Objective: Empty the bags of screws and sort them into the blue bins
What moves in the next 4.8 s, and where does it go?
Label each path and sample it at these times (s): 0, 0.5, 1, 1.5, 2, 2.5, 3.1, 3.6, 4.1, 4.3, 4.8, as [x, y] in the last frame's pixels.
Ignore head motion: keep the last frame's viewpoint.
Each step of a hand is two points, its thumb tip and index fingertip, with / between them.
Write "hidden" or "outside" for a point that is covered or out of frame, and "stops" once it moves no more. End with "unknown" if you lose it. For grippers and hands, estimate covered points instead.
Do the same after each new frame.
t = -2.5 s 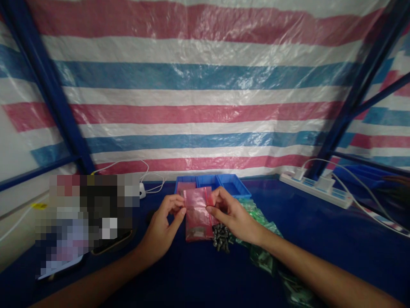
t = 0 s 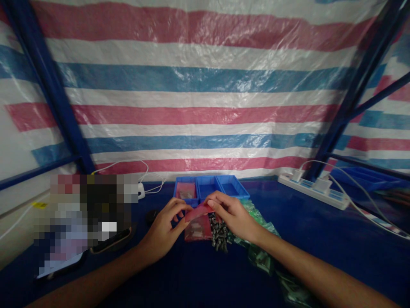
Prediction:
pink plastic bag of screws: [198, 212] [198, 212] [198, 212] [196, 209] [197, 213] [200, 215] [202, 217] [203, 216] [207, 216] [200, 197] [200, 198]
left hand: [188, 217]/[195, 213] [188, 218]/[196, 213] [189, 217]/[195, 213] [188, 211]/[189, 220] [190, 214]/[188, 224] [192, 216]/[195, 225] [191, 218]/[193, 229] [188, 219]/[196, 226] [189, 223]/[197, 222] [190, 221]/[199, 212] [189, 218]/[198, 209]
right hand: [208, 201]/[205, 208] [208, 202]/[205, 208] [209, 201]/[205, 208] [209, 204]/[207, 217] [207, 205]/[210, 209] [207, 205]/[211, 209] [207, 204]/[208, 207] [209, 202]/[207, 191] [210, 199]/[210, 195] [211, 198]/[210, 199] [209, 199]/[214, 200]

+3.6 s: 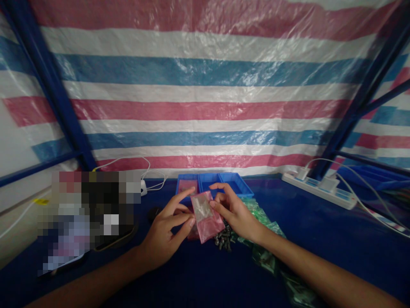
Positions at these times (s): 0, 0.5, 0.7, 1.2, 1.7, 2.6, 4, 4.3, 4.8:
pink plastic bag of screws: [206, 216] [210, 216] [203, 197] [204, 197] [200, 208] [200, 217] [186, 184] [188, 188] [188, 188]
left hand: [191, 218]/[199, 225] [192, 223]/[201, 222] [193, 220]/[203, 211] [192, 217]/[201, 208] [191, 219]/[199, 202] [194, 215]/[197, 215] [186, 201]/[186, 186] [192, 208]/[192, 188] [189, 207]/[185, 191]
right hand: [212, 201]/[211, 189] [214, 199]/[213, 193] [215, 197]/[214, 198] [213, 198]/[218, 200] [212, 207]/[204, 205] [209, 206]/[210, 209] [211, 199]/[209, 197] [209, 201]/[208, 199] [206, 221]/[202, 218]

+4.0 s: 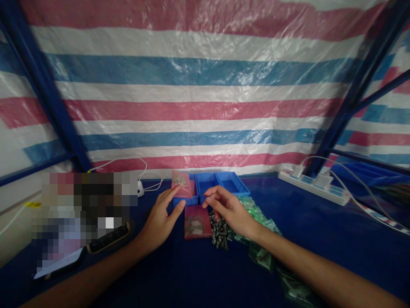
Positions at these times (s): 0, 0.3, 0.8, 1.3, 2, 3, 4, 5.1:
pink plastic bag of screws: [197, 222] [197, 222] [197, 222] [194, 223] [203, 214] [201, 227] [193, 196] [189, 217]
left hand: [183, 201]/[183, 186] [190, 207]/[189, 188] [187, 207]/[182, 191] [183, 207]/[189, 194] [196, 222]/[193, 224] [193, 228]/[201, 228] [184, 213]/[196, 201] [191, 217]/[189, 225]
right hand: [207, 198]/[206, 196] [206, 200]/[205, 198] [203, 220]/[199, 218] [201, 234]/[198, 222] [211, 204]/[205, 200] [209, 204]/[204, 198] [208, 202]/[205, 196] [204, 209]/[204, 213]

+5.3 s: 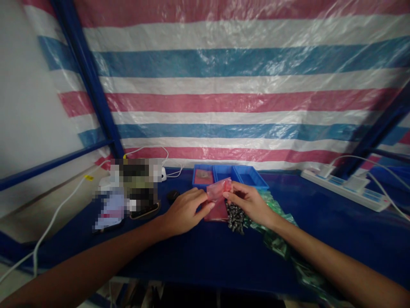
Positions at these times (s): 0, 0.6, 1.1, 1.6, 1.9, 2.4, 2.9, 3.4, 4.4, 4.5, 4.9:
pink plastic bag of screws: [219, 192] [220, 188] [223, 185] [220, 188] [218, 192] [214, 208] [211, 194] [212, 199] [222, 202] [223, 203] [216, 189]
left hand: [213, 206]/[214, 203] [197, 229]/[195, 204] [189, 215]/[196, 196] [206, 213]/[218, 206] [205, 212]/[218, 205] [203, 211]/[214, 202] [206, 193]/[211, 192] [206, 196]/[210, 190] [207, 205]/[214, 206] [209, 207]/[214, 209] [209, 208]/[218, 192]
right hand: [224, 194]/[227, 199] [225, 190]/[227, 196] [228, 185]/[233, 194] [226, 190]/[230, 197] [223, 192]/[226, 200] [221, 204]/[226, 215] [224, 193]/[219, 199] [224, 196]/[217, 194] [226, 188]/[223, 186] [227, 187]/[226, 194] [228, 186]/[225, 193]

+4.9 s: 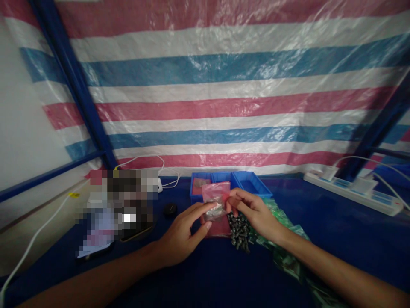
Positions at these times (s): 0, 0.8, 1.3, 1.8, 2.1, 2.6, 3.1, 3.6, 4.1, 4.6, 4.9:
pink plastic bag of screws: [217, 201] [217, 200] [216, 207] [215, 214] [215, 215] [215, 215] [216, 203] [209, 189] [204, 185] stops
left hand: [209, 224]/[218, 205] [201, 220]/[218, 205] [207, 220]/[212, 204] [208, 210]/[203, 224] [208, 209]/[200, 227] [205, 206]/[200, 222] [205, 212]/[214, 209] [202, 204]/[205, 189] [199, 197]/[201, 186] [205, 209]/[210, 194] [203, 206]/[210, 197]
right hand: [229, 198]/[227, 205] [229, 198]/[229, 187] [228, 201]/[233, 197] [225, 208]/[225, 210] [226, 204]/[226, 209] [227, 208]/[220, 206] [227, 202]/[230, 213] [226, 206]/[220, 201] [221, 206]/[213, 187] [224, 211]/[213, 208] [220, 241]/[212, 219]

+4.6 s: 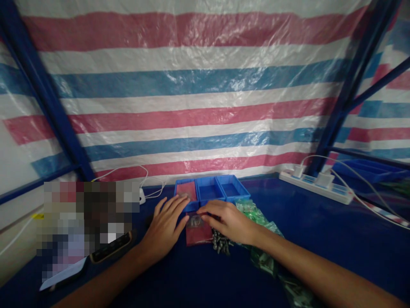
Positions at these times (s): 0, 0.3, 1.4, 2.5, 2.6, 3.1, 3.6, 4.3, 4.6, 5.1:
pink plastic bag of screws: [199, 229] [198, 229] [203, 228] [199, 206] [197, 205] [196, 210] [192, 215] [192, 222] [193, 216] [193, 222]
left hand: [187, 216]/[192, 200] [184, 214]/[191, 204] [190, 234]/[196, 234] [181, 220]/[193, 212] [181, 217]/[193, 209] [180, 218]/[192, 208] [182, 218]/[180, 226] [184, 220]/[184, 227] [177, 216]/[176, 194] [184, 225]/[193, 210]
right hand: [203, 217]/[193, 215] [200, 247]/[193, 225] [205, 206]/[201, 208] [201, 213]/[200, 205] [202, 210]/[200, 204] [209, 200]/[206, 187] [200, 216]/[205, 222] [200, 216]/[206, 219] [202, 212]/[208, 215] [200, 216]/[201, 210]

